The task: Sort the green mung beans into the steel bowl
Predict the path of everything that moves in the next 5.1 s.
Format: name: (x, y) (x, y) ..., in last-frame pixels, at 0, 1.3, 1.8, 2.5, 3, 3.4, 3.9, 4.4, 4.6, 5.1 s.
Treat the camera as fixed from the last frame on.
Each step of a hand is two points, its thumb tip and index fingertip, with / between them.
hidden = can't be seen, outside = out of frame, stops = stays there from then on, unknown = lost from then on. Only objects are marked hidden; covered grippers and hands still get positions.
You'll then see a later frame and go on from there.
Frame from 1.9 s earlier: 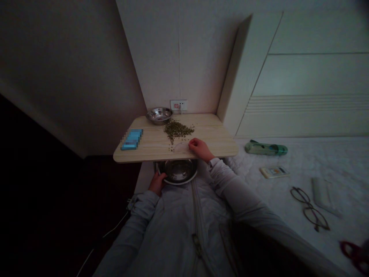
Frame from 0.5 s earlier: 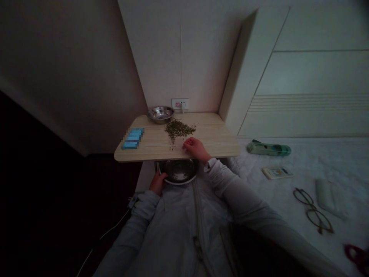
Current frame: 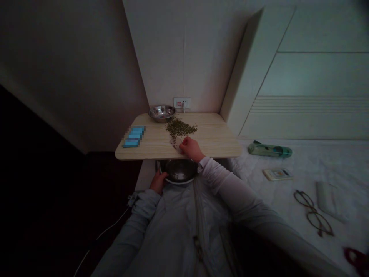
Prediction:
clear plastic scraper: (176, 142) (185, 142) stops
right hand: (181, 146)/(182, 145) (193, 142)/(192, 141) stops

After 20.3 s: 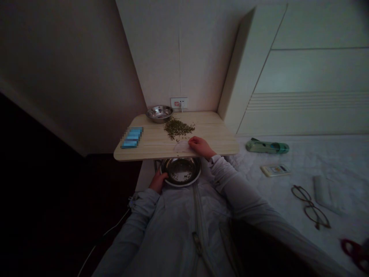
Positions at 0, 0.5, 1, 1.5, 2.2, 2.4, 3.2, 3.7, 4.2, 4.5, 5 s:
clear plastic scraper: (182, 147) (181, 148) (180, 149) (181, 150) (185, 139) (184, 139) (183, 139) (174, 137) (173, 141) (177, 145) (181, 139)
right hand: (190, 144)/(189, 144) (189, 145)/(188, 146) (188, 146)/(187, 146) (189, 146)/(188, 146) (193, 138)/(192, 135) (192, 139)/(191, 135) (191, 140)/(189, 137) (181, 136)/(179, 134) (183, 141)/(180, 140) (186, 142)/(181, 142) (189, 139)/(187, 137)

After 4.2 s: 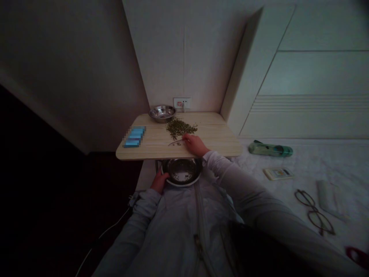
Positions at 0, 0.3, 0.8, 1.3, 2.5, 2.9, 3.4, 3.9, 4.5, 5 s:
clear plastic scraper: (176, 142) (179, 145) (183, 140) (181, 143) (179, 148) stops
right hand: (186, 141)/(182, 141) (188, 143)/(184, 142) (192, 140)/(190, 138) (190, 143)/(188, 141) (188, 145)/(186, 146) stops

